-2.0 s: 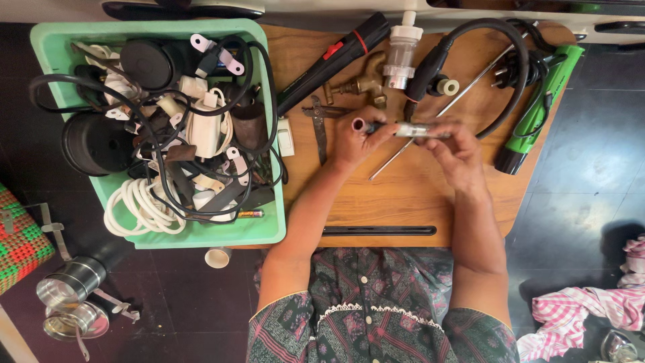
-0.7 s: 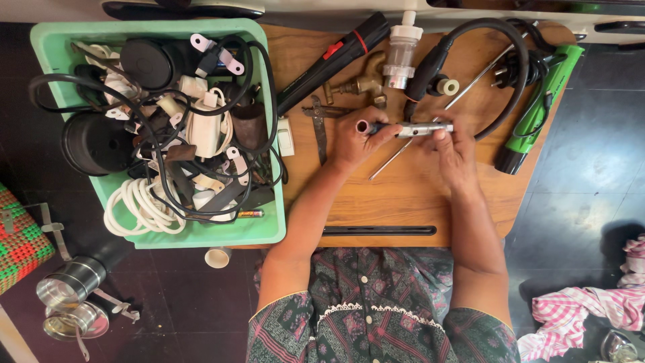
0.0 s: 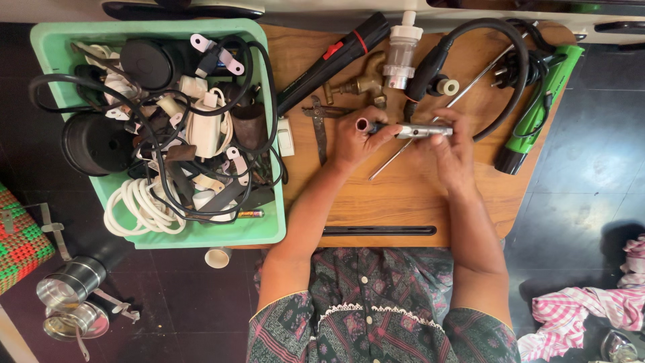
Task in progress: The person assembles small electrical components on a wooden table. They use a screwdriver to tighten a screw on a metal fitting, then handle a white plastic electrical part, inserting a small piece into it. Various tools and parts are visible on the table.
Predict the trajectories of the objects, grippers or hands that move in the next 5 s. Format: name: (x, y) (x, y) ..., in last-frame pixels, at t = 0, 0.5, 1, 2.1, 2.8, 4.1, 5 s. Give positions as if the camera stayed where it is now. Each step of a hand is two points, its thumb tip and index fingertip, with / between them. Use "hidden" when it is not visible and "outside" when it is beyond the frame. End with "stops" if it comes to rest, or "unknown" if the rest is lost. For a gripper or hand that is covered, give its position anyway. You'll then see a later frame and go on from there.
right hand: (434, 136)/(436, 115) (425, 135)/(430, 118) (426, 145)/(432, 129) (427, 145)/(431, 136) (427, 138)/(432, 120) (431, 126)/(429, 115) (426, 144)/(434, 132)

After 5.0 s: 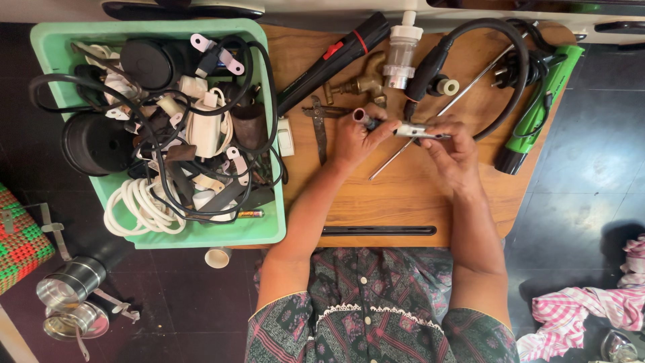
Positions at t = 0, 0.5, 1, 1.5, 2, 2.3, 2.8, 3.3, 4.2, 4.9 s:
silver tubular box spanner: (422, 132) (425, 128) (424, 131) (422, 130) (423, 128) (422, 128) (424, 127) (425, 128) (437, 133) (420, 176)
left hand: (397, 122)/(385, 121) (398, 123)/(384, 122) (400, 125)/(385, 122) (397, 120)/(383, 121) (398, 121)/(383, 121) (395, 120)/(382, 121) (397, 123)/(383, 121) (399, 123)/(383, 122) (393, 121)/(384, 125) (369, 126)/(380, 84)
right hand: (425, 144)/(433, 132) (434, 136)/(439, 117) (439, 124)/(428, 118) (429, 138)/(434, 126) (433, 141)/(439, 127) (430, 141)/(436, 132) (440, 135)/(445, 115) (439, 124)/(431, 120) (446, 139)/(450, 132) (408, 152)/(401, 133)

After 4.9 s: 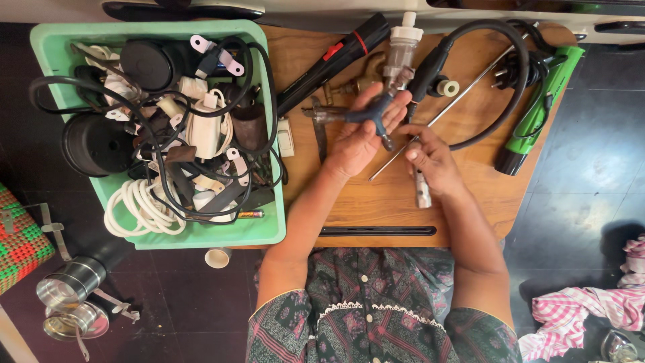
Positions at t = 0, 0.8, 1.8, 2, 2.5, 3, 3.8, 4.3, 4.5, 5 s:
three-way Y socket wrench: (373, 113) (375, 107) (376, 105) (369, 102) (364, 99) (366, 100) (359, 118) (348, 120) (339, 117) (346, 120)
silver tubular box spanner: (420, 176) (460, 118) (444, 100) stops
long thin metal rod: (453, 102) (453, 102) (453, 102) (453, 102) (453, 102) (445, 106) (527, 180) (513, 163) (502, 156) (513, 162)
left hand: (369, 126)/(380, 84) (373, 110)/(387, 91) (374, 106)/(388, 91) (368, 106)/(380, 88) (361, 101)/(372, 83) (364, 101)/(376, 86) (359, 107)/(367, 118) (355, 104)/(356, 114) (347, 101)/(340, 115) (355, 103)/(341, 119)
right hand: (408, 152)/(401, 133) (479, 107)/(475, 112) (462, 191)/(464, 181) (459, 191)/(461, 179) (446, 175)/(439, 160) (416, 149)/(405, 136) (493, 161)/(487, 162) (459, 143)/(460, 142) (454, 134)/(446, 128) (448, 139)/(445, 134)

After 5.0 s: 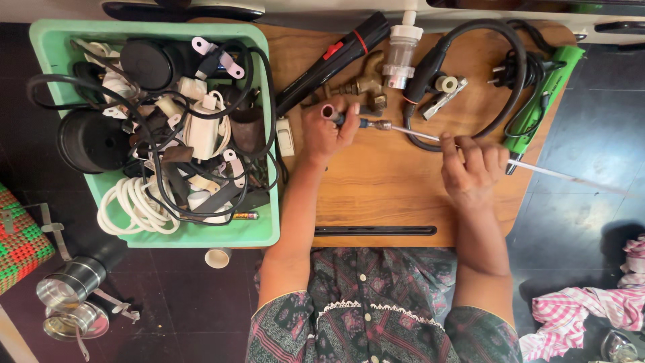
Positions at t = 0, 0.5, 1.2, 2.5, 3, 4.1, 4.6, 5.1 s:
long thin metal rod: (512, 162) (487, 163) (459, 168) (462, 175) (480, 189) (463, 171) (456, 174) (459, 169)
left hand: (355, 103)/(341, 119) (349, 99)/(342, 101) (342, 100)/(338, 99) (345, 97)/(342, 95) (349, 100)/(346, 96) (347, 98)/(347, 95) stops
right hand: (448, 140)/(444, 134) (443, 150)/(434, 138) (420, 154)/(423, 147) (418, 158)/(421, 153) (418, 156)/(422, 148) (415, 155)/(420, 144) stops

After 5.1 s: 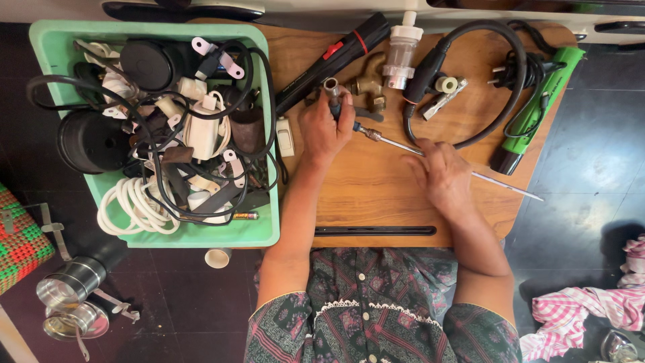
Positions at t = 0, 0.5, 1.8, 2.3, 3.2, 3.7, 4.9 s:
long thin metal rod: (460, 168) (463, 166) (452, 178) (463, 176) (461, 183) (458, 180) (483, 186)
right hand: (413, 153)/(419, 143) (416, 150)/(425, 141) (412, 160)/(419, 151) (420, 155)/(424, 145) (419, 161)/(419, 152) (415, 157)/(422, 147) (425, 157)/(429, 152)

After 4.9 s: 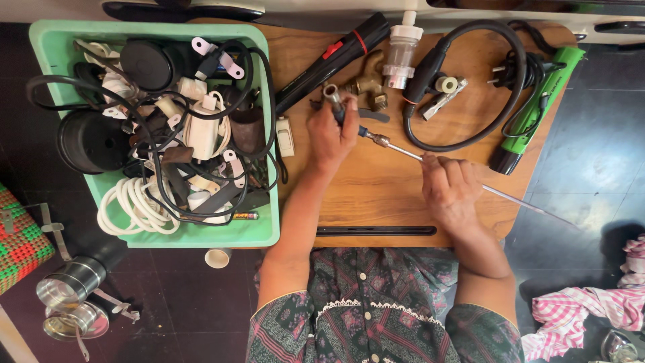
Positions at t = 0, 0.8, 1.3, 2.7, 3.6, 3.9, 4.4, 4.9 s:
three-way Y socket wrench: (345, 120) (364, 127) (332, 119) (321, 94) (345, 115) (338, 121) (354, 121) (368, 109)
long thin metal rod: (483, 187) (479, 191) (471, 205) (482, 183) (445, 191) (444, 190) (440, 190) (490, 183)
left hand: (352, 101)/(352, 98) (369, 112)/(370, 102) (340, 103)/(347, 100) (327, 115)/(318, 79) (333, 122)/(341, 114) (324, 120)/(335, 122) (344, 124)/(351, 119) (375, 117)/(371, 106)
right hand: (424, 157)/(428, 152) (441, 163)/(446, 152) (427, 188)/(426, 171) (452, 159)/(454, 147) (405, 167)/(406, 156) (400, 169)/(401, 157) (403, 166)/(401, 162) (438, 150)/(443, 142)

